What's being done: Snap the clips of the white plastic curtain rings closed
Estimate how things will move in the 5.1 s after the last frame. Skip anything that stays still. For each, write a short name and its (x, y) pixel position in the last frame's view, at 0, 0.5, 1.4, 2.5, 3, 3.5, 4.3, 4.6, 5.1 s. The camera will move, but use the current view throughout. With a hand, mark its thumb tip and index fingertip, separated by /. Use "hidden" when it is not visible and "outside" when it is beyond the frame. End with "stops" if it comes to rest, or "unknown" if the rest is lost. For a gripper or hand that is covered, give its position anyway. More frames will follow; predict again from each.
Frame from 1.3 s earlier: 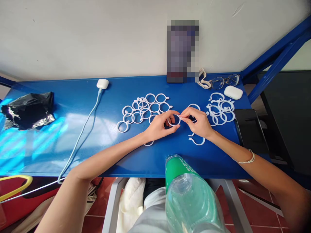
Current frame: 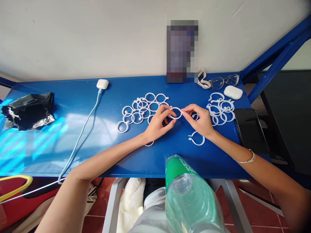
white plastic curtain ring: (175, 113) (174, 114) (170, 118) (173, 119) stops
right hand: (182, 112)/(181, 113) (183, 111)/(180, 112) (185, 114)/(176, 117) (185, 116)/(178, 119) (185, 115)/(177, 118) (190, 114)/(179, 118) stops

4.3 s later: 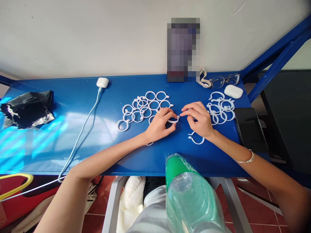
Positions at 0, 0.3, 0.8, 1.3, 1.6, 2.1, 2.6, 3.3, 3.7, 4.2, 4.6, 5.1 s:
white plastic curtain ring: (173, 118) (173, 119) (172, 118) (172, 118) (172, 118) (172, 119) (173, 120) (173, 117) (173, 118) (173, 118) (172, 116) (168, 113)
left hand: (175, 123)/(177, 120) (174, 123)/(177, 120) (176, 123)/(178, 119) (176, 123)/(177, 119) (177, 123)/(177, 119) (176, 123)/(177, 119) (177, 124)/(178, 121) (176, 120)/(178, 119) (177, 124)/(177, 118) (176, 123)/(178, 117) (174, 121)/(177, 116) (171, 118)/(174, 110)
right hand: (190, 112)/(180, 118) (189, 112)/(180, 118) (189, 112)/(180, 117) (188, 112)/(180, 117) (189, 112)/(181, 117) (189, 112)/(181, 118) (184, 113)/(179, 119) (185, 111)/(179, 113) (186, 112)/(178, 112) (185, 112)/(176, 110) (183, 112)/(177, 108) (183, 113)/(176, 113)

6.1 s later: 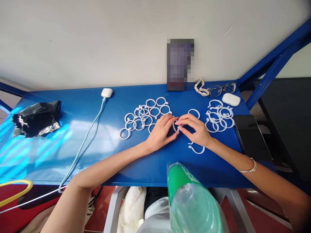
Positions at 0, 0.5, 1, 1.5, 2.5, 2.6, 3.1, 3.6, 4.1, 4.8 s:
left hand: (178, 131)/(179, 120) (178, 131)/(179, 120) (178, 131)/(179, 120) (178, 129)/(177, 119) (179, 129)/(177, 120) (179, 130)/(177, 120) (178, 130)/(177, 120) (178, 131)/(176, 119) (179, 131)/(175, 123) (179, 131)/(173, 126)

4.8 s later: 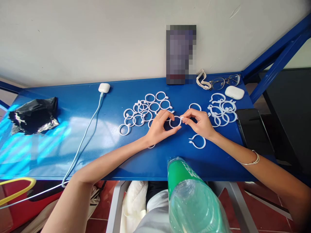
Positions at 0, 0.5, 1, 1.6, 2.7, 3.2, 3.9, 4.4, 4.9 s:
white plastic curtain ring: (175, 122) (170, 116) (167, 114) stops
white plastic curtain ring: (198, 142) (198, 142) (198, 142) (198, 142) (194, 138) (183, 129) (180, 123) (178, 119) (178, 119)
left hand: (180, 126)/(173, 122) (174, 120)/(171, 117) (168, 118)/(169, 113) (171, 121)/(175, 118) (183, 145)/(190, 137) (181, 133)/(179, 125) (180, 128)/(177, 124) (178, 126)/(176, 123) (177, 125)/(175, 124)
right hand: (181, 118)/(181, 120) (185, 119)/(181, 115) (177, 135)/(184, 138) (175, 131)/(185, 136) (184, 115)/(188, 125) (181, 119)/(182, 121) (182, 118)/(182, 117) (183, 117)/(184, 117) (183, 116)/(181, 112)

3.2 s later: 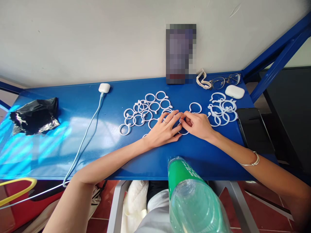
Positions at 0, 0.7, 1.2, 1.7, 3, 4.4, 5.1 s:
white plastic curtain ring: (183, 128) (180, 122) (179, 118) (178, 118) (177, 122) stops
left hand: (181, 132)/(180, 125) (180, 128)/(177, 124) (179, 126)/(176, 123) (177, 124)/(175, 124) (181, 129)/(173, 127) stops
right hand: (181, 119)/(182, 121) (182, 117)/(182, 117) (183, 117)/(184, 117) (183, 115)/(181, 112) (182, 119)/(184, 122) (183, 119)/(185, 124) (182, 119)/(184, 125)

